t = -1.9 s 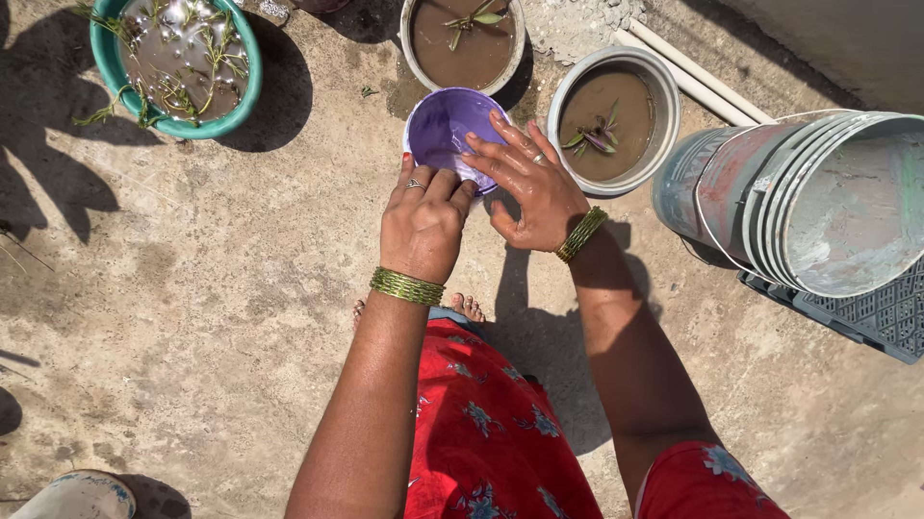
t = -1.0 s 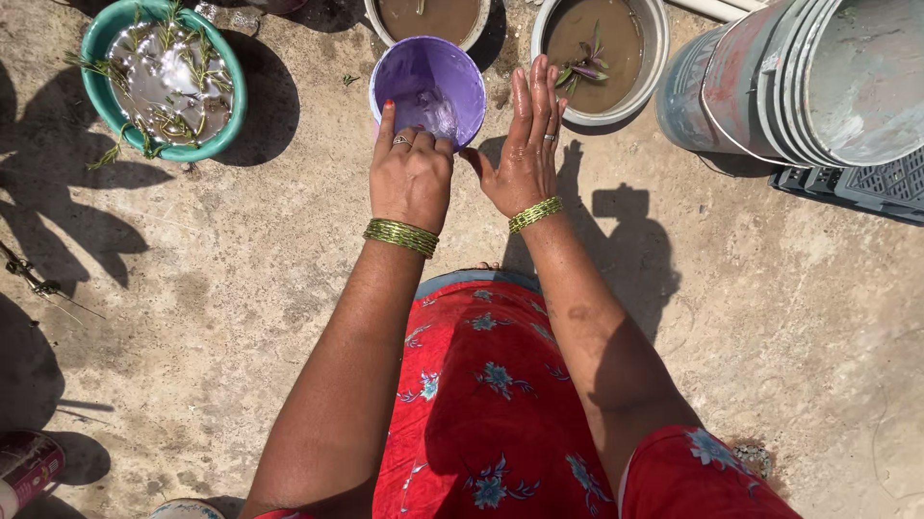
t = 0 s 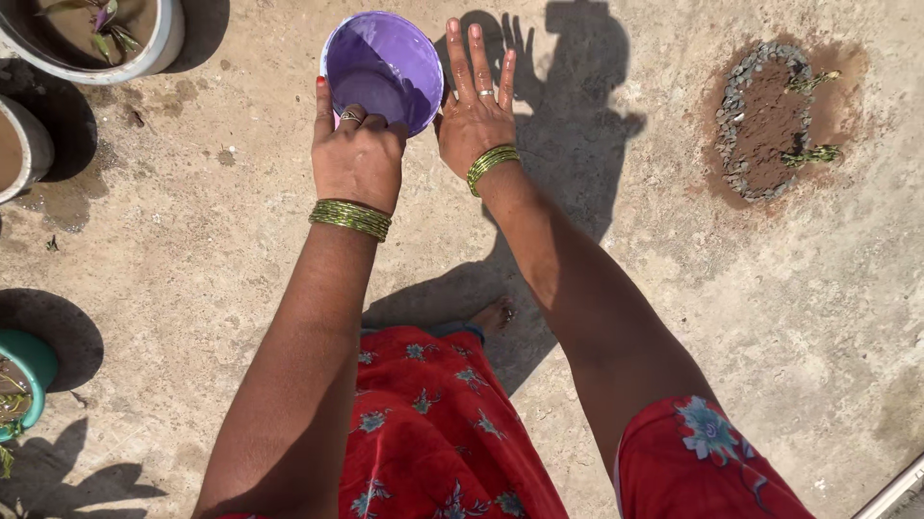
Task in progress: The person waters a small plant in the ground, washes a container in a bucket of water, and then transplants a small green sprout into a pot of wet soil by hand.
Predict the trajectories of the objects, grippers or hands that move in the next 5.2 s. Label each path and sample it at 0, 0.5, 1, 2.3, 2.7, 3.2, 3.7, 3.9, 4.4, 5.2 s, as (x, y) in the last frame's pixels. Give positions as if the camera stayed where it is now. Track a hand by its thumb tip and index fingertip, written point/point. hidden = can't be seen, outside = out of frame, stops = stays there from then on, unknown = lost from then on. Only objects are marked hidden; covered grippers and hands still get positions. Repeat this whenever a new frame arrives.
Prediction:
small purple plastic container: (381, 75) (698, 103) (870, 114) outside (910, 73) (916, 130) (907, 146) outside outside outside
left hand: (385, 136)/(390, 138) (685, 159)/(686, 151) (851, 155)/(854, 152) outside/(922, 101) (910, 117)/(885, 114) (922, 178)/(898, 171) (918, 197)/(897, 190) outside/(919, 176) outside outside
right hand: (450, 97)/(448, 82) (696, 143)/(752, 77) (823, 132)/(888, 116) (841, 75)/(825, 78) (797, 97)/(785, 97) (814, 157)/(819, 149) (802, 166)/(791, 168) (821, 155)/(814, 157) outside outside

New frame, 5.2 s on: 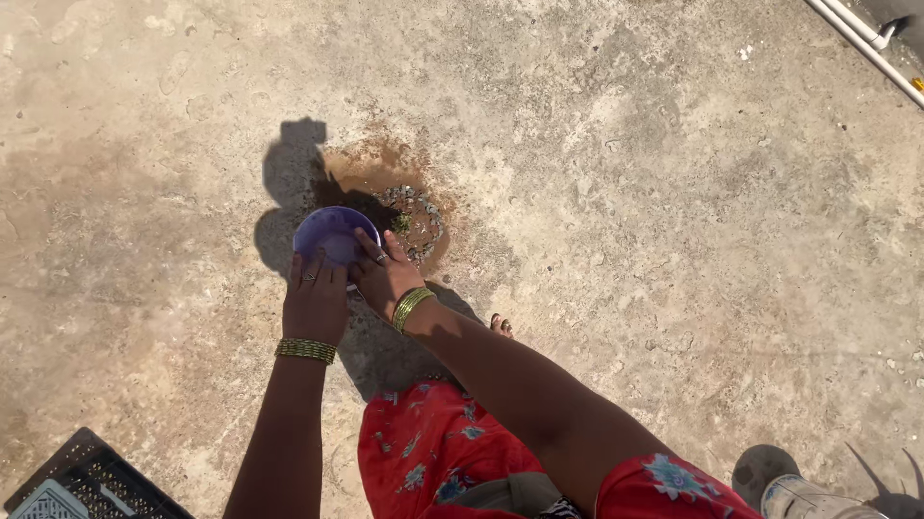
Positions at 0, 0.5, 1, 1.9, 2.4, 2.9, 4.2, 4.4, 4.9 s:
small purple plastic container: (336, 245) (371, 242) (488, 245) (771, 390) (907, 449) outside outside outside outside
left hand: (338, 284)/(339, 273) (362, 287)/(369, 275) (463, 286)/(471, 282) (722, 415)/(730, 411) (843, 463)/(850, 463) outside outside outside outside
right hand: (362, 282)/(350, 263) (397, 291)/(391, 272) (497, 299)/(497, 286) (758, 434)/(756, 425) (877, 492)/(877, 481) outside outside outside outside

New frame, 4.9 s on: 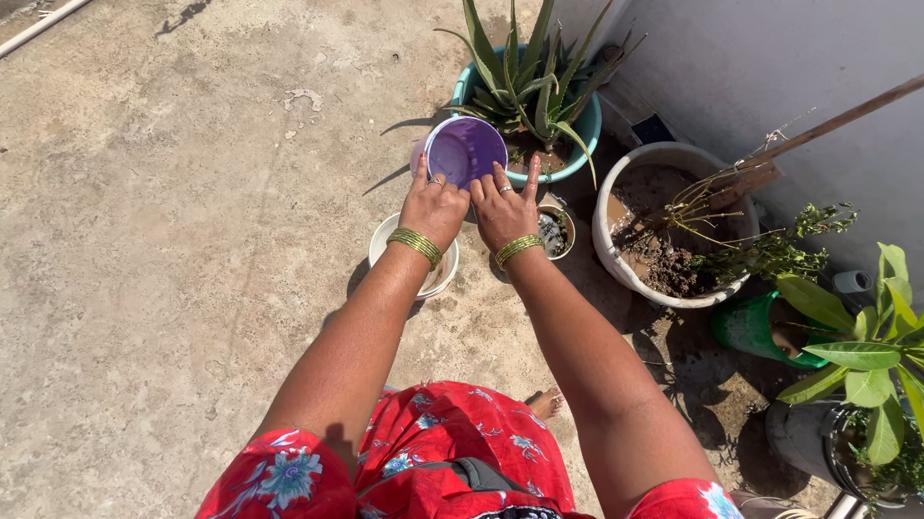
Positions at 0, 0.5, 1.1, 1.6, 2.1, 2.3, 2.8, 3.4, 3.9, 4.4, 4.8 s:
small purple plastic container: (462, 156) (459, 150) (424, 195) (407, 232) (402, 230) (403, 234) (403, 245) hidden hidden (405, 252) (411, 253)
left hand: (450, 202)/(452, 202) (454, 191)/(455, 188) (432, 227)/(429, 220) (427, 270)/(407, 247) (432, 269)/(404, 246) (432, 271)/(403, 247) (417, 265)/(403, 250) (415, 264)/(411, 255) (414, 262)/(413, 257) (412, 264)/(410, 254) (418, 269)/(400, 247)
right hand: (482, 197)/(480, 186) (483, 184)/(474, 173) (443, 218)/(438, 215) (422, 251)/(414, 248) (408, 247)/(411, 246) (406, 247)/(409, 247) (416, 245)/(404, 234) (410, 256)/(394, 239) (411, 253)/(401, 241) (404, 244)/(400, 239) (423, 254)/(416, 252)

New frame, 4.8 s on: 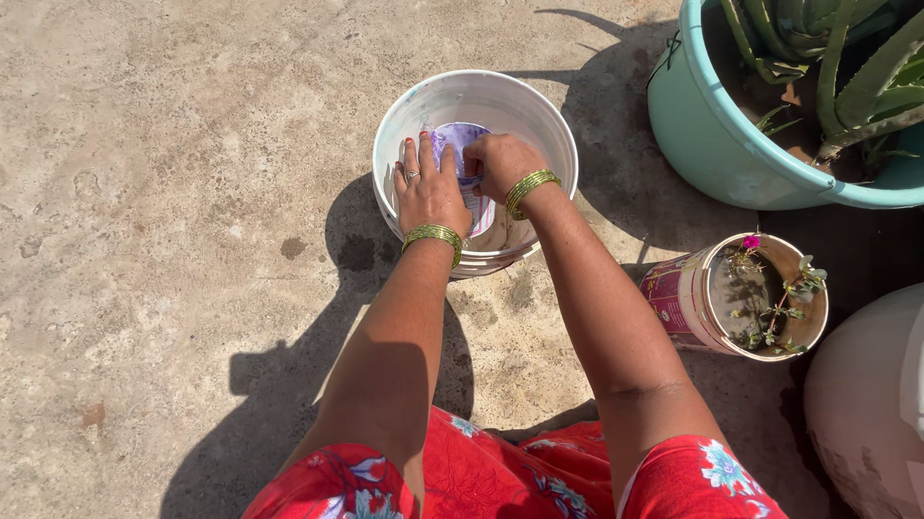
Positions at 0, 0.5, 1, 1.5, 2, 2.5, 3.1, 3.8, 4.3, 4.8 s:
small purple plastic container: (461, 170) (452, 172) (451, 177) (460, 192) (467, 190) (459, 184) (590, 130) (687, 275) (617, 296) (607, 310)
small pink and cream pot with flowering plant: (739, 297) (739, 297) (739, 297) (739, 297) (746, 292) (729, 263) (727, 261) (716, 266) (724, 262) (724, 262)
left hand: (454, 208)/(448, 141) (451, 198)/(456, 193) (463, 198)/(461, 186) (461, 199)/(457, 189) (467, 197)/(463, 187) (462, 192)/(459, 180) (577, 166)/(591, 153) (664, 274)/(678, 265) (595, 306)/(612, 303) (608, 346)/(604, 335)
right hand: (482, 186)/(471, 173) (514, 169)/(485, 152) (550, 190)/(559, 158) (576, 197)/(628, 166) (700, 241)/(706, 249) (660, 246)/(675, 246) (669, 240)/(677, 235) (669, 287)/(667, 273) (749, 288)/(735, 282) (698, 266)/(704, 220)

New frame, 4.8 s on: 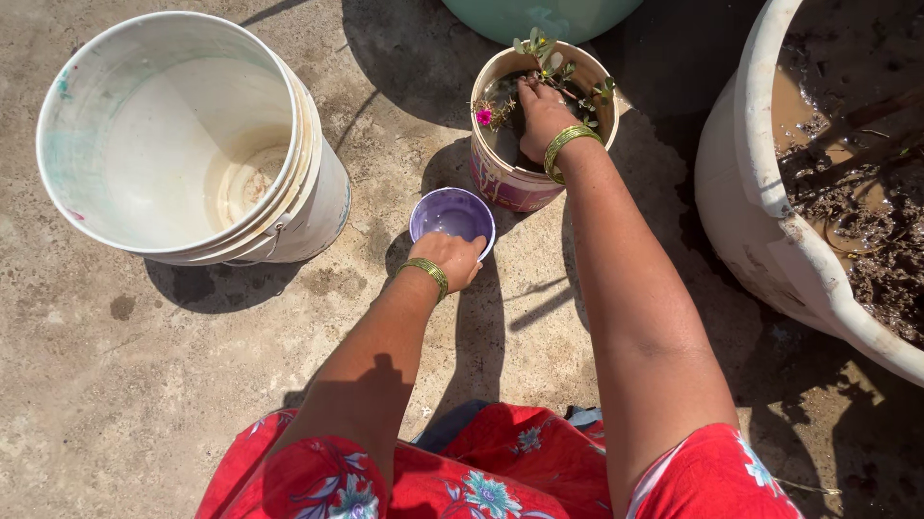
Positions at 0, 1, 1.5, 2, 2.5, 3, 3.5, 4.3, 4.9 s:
left hand: (475, 262)/(472, 251) (533, 186)/(535, 184) (533, 183)/(535, 162) (540, 175)/(534, 155) (541, 175)/(548, 184) (535, 188)/(542, 179) (529, 191)/(535, 180) stops
right hand: (535, 135)/(521, 82) (558, 165)/(539, 152) (538, 125)/(546, 94) (583, 154)/(541, 150) (577, 151)/(576, 142) (544, 132)/(518, 112) (537, 113)/(512, 104) (541, 144)/(516, 119) (534, 119)/(539, 110)

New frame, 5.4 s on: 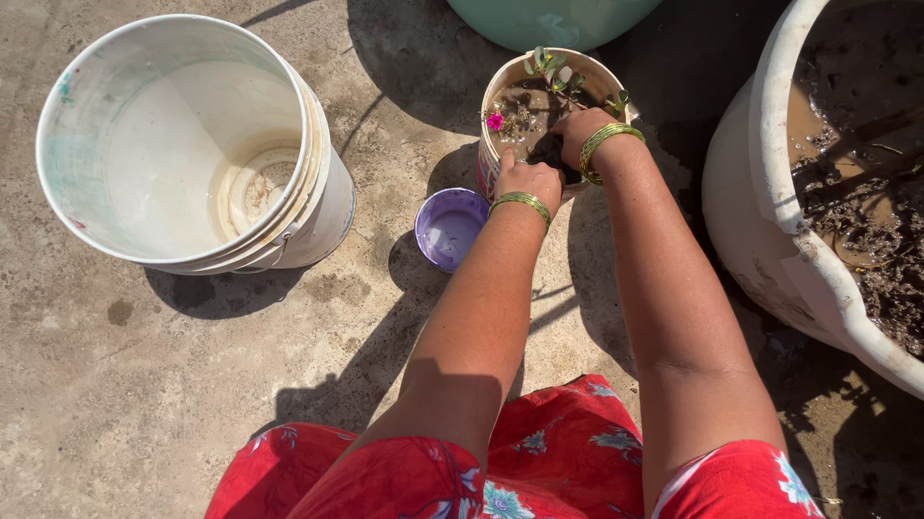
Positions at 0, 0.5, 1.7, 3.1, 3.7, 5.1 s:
left hand: (539, 189)/(546, 192) (500, 200)/(497, 179) (523, 189)/(524, 185) stops
right hand: (576, 155)/(549, 135) (515, 165)/(492, 152) (567, 159)/(580, 160) (525, 123)/(537, 125) (512, 145)/(550, 142) (516, 157)/(503, 135)

